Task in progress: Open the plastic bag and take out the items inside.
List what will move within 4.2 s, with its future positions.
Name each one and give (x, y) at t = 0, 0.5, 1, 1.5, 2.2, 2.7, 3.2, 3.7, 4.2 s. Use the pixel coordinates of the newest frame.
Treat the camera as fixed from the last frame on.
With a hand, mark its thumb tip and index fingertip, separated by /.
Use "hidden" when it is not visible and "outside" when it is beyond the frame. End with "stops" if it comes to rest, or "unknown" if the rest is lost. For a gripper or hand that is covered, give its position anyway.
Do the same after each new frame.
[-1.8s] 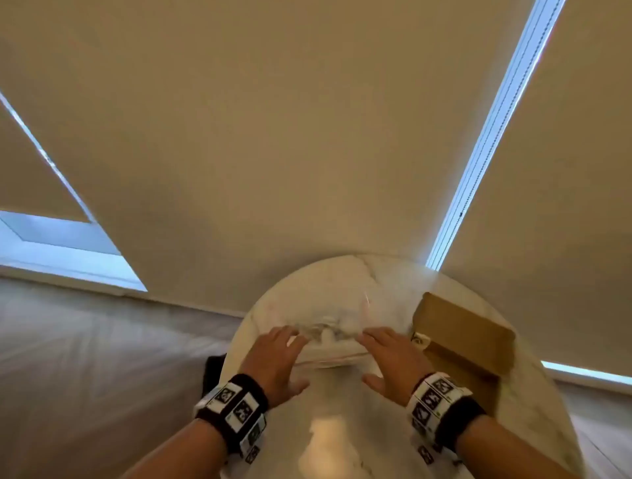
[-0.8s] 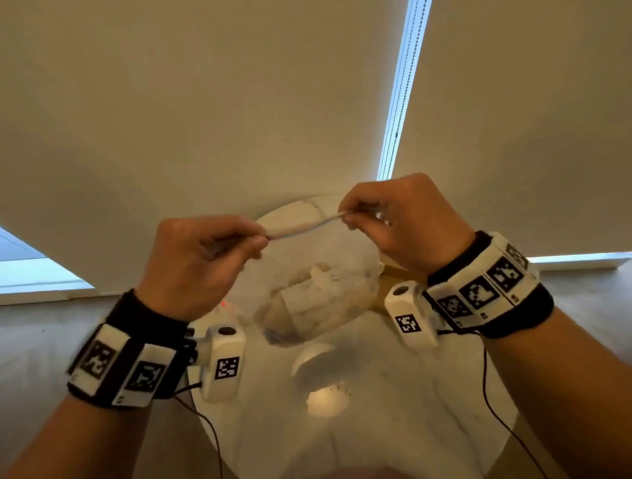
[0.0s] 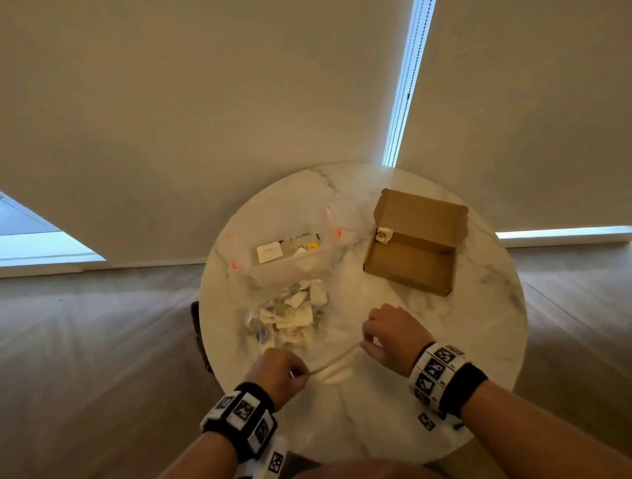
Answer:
clear zip plastic bag: (301, 321) (301, 323) (298, 321) (297, 317) (320, 333) (313, 338) (330, 345) (344, 360) (338, 355)
left hand: (308, 372)/(311, 374) (325, 367)/(326, 364) (337, 352)/(336, 353) (320, 337)/(322, 338) (316, 324)/(325, 320) (307, 314)/(308, 312) (323, 289)/(302, 284) (333, 286)/(317, 297) (317, 290)/(323, 283)
right hand: (359, 343)/(369, 344) (347, 347)/(345, 356) (339, 354)/(333, 356) (344, 345)/(352, 352) (348, 343)/(345, 350) (361, 340)/(361, 347) (381, 357)/(380, 365) (390, 359)/(389, 365) (387, 357)/(386, 363)

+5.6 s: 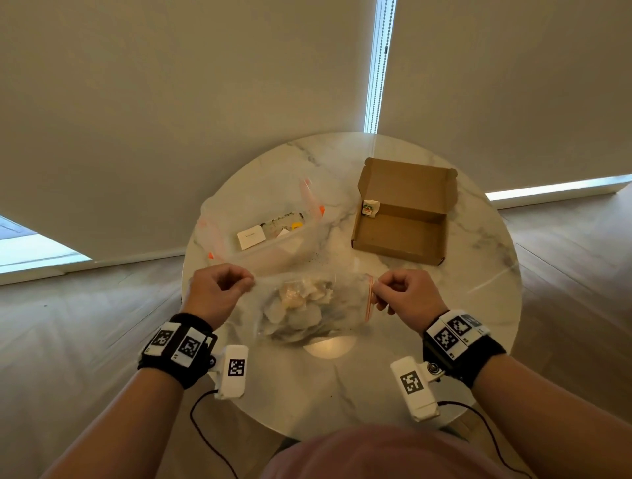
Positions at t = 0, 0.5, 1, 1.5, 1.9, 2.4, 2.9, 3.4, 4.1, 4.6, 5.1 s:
clear zip plastic bag: (308, 306) (301, 298) (304, 299) (310, 307) (310, 309) (307, 323) (307, 318) (313, 311) (331, 314) (332, 313) (328, 319)
left hand: (251, 281)/(254, 278) (262, 347)/(254, 333) (248, 341)/(250, 344) (255, 328)/(255, 332) (251, 317)/(252, 319) (262, 314)/(243, 314) (254, 302)/(257, 304) (270, 290)/(273, 289) (328, 299)/(326, 291) (330, 295)/(326, 291) (332, 300)/(328, 296)
right hand: (373, 284)/(374, 294) (349, 301)/(350, 299) (363, 288)/(362, 290) (362, 286)/(362, 289) (359, 283)/(360, 286) (351, 297)/(353, 303) (352, 293)/(353, 299) (347, 292)/(347, 298) (369, 300)/(378, 279) (376, 296)/(378, 301) (346, 336)/(335, 283)

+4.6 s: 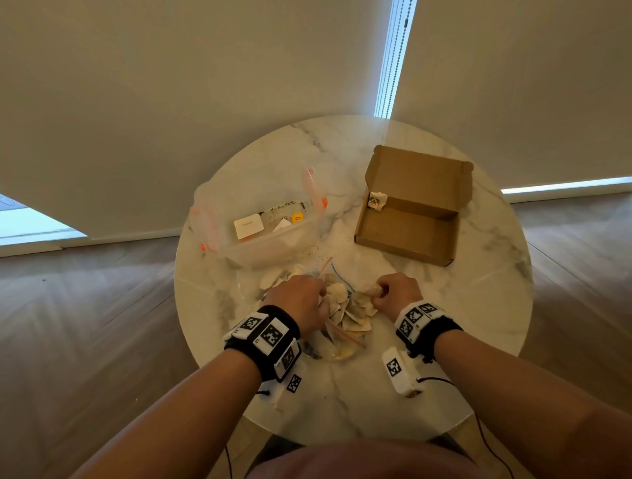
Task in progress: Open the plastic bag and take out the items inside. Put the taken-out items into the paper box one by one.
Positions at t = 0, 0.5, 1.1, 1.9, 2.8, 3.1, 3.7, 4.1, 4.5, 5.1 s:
bunch of tea bags: (339, 301) (339, 301) (340, 307) (376, 284) (384, 243) (344, 277) (329, 284) (337, 284) (328, 281) (326, 273)
white tea bag: hidden hidden hidden (392, 256) (415, 199) (364, 232) (345, 226) (346, 227) (377, 187) (369, 236)
left hand: (329, 297)/(325, 291) (330, 301)/(326, 296) (329, 303)/(325, 297) (358, 312)/(350, 262) (368, 302)/(367, 271) (353, 276)/(369, 247) (334, 234)/(351, 237) (351, 256)/(352, 245) (347, 257)/(349, 243) (336, 238)/(343, 238)
right hand: (378, 297)/(379, 303) (343, 337)/(335, 281) (346, 315)/(343, 300) (365, 279)/(362, 263) (378, 226)/(370, 215) (339, 258)/(334, 245) (340, 244)/(345, 225) (356, 229)/(353, 223) (392, 186)/(389, 173) (378, 229)/(379, 225)

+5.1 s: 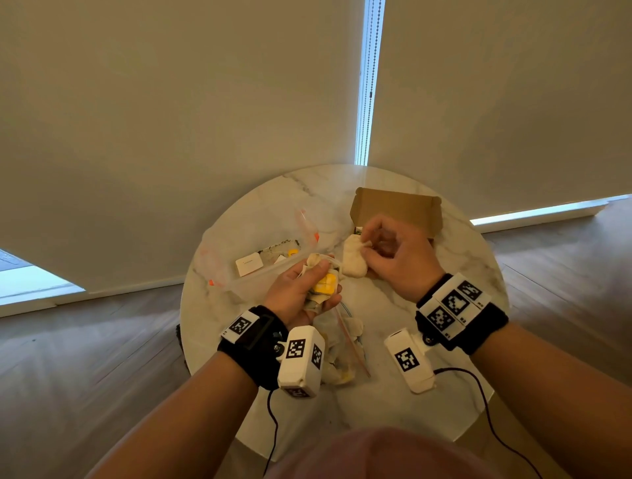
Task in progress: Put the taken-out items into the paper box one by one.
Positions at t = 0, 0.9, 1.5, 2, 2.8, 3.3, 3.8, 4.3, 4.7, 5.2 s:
bunch of tea bags: (322, 282) (311, 281) (318, 290) (326, 282) (313, 264) (316, 264) (316, 267) (316, 278) (314, 286) (312, 289)
white tea bag: (354, 255) (348, 258) (348, 257) (346, 241) (361, 239) (361, 240) (360, 235) stops
tea bag with yellow tag: hidden hidden hidden hidden hidden hidden hidden (320, 273) (322, 267) (343, 238)
left hand: (328, 260)/(334, 261) (317, 263)/(324, 261) (336, 275)/(341, 272) (334, 264)/(342, 262) (321, 247)/(327, 251) (323, 248)/(330, 252) (323, 252)/(329, 254) (314, 253)/(325, 260) (322, 259)/(327, 262) (312, 273)/(320, 273)
right hand: (361, 250)/(361, 245) (362, 249)/(357, 253) (352, 244)/(350, 252) (353, 241)/(353, 225) (363, 240)/(362, 236) (365, 239)/(370, 244) (369, 234)/(371, 234) (325, 273)/(330, 270) (333, 266)/(331, 259) (353, 225)/(351, 224)

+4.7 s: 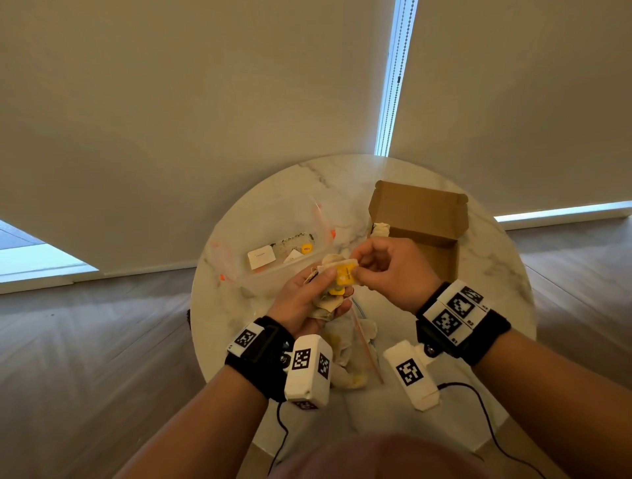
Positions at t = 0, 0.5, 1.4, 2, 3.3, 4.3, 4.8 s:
bunch of tea bags: (331, 291) (328, 294) (314, 296) (319, 268) (318, 259) (319, 233) (318, 256)
tea bag with yellow tag: (341, 272) (366, 243) (363, 266) (371, 284) (354, 261) (361, 236) (362, 261)
left hand: (341, 264)/(345, 265) (328, 277)/(338, 277) (316, 267)/(330, 270) (349, 269)/(352, 263) (346, 255)/(349, 251) (348, 229)/(351, 227) (349, 253)/(353, 250)
right hand: (352, 271)/(350, 264) (377, 229)/(375, 228) (368, 249)/(364, 247) (366, 268)/(360, 268) (360, 256)/(363, 256) (357, 294)/(353, 294) (357, 280)/(355, 293)

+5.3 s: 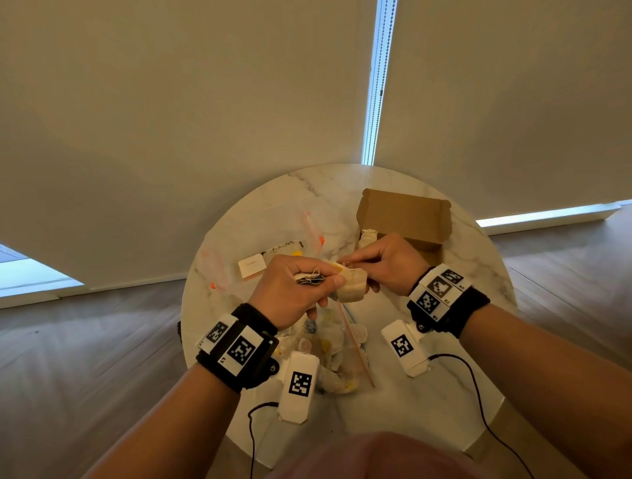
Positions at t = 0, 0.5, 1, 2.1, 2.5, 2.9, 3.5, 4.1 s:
bunch of tea bags: (308, 278) (306, 280) (303, 278) (298, 271) (294, 270) (303, 267) (307, 258) (308, 255)
tea bag with yellow tag: (351, 283) (344, 283) (340, 281) (330, 287) (333, 275) (337, 273) (379, 242) (364, 260)
left hand: (337, 277)/(341, 274) (334, 279)/(337, 278) (332, 274)/(333, 276) (322, 268)/(324, 261) (325, 264)/(332, 260) (333, 264)/(333, 261) (332, 259)/(333, 254) (331, 255)/(332, 251)
right hand: (348, 266)/(337, 263) (351, 252)/(339, 245) (347, 262)/(341, 259) (341, 285)/(340, 282) (340, 266)/(339, 259) (341, 264)/(344, 261) (386, 241)/(387, 235) (367, 259)/(368, 254)

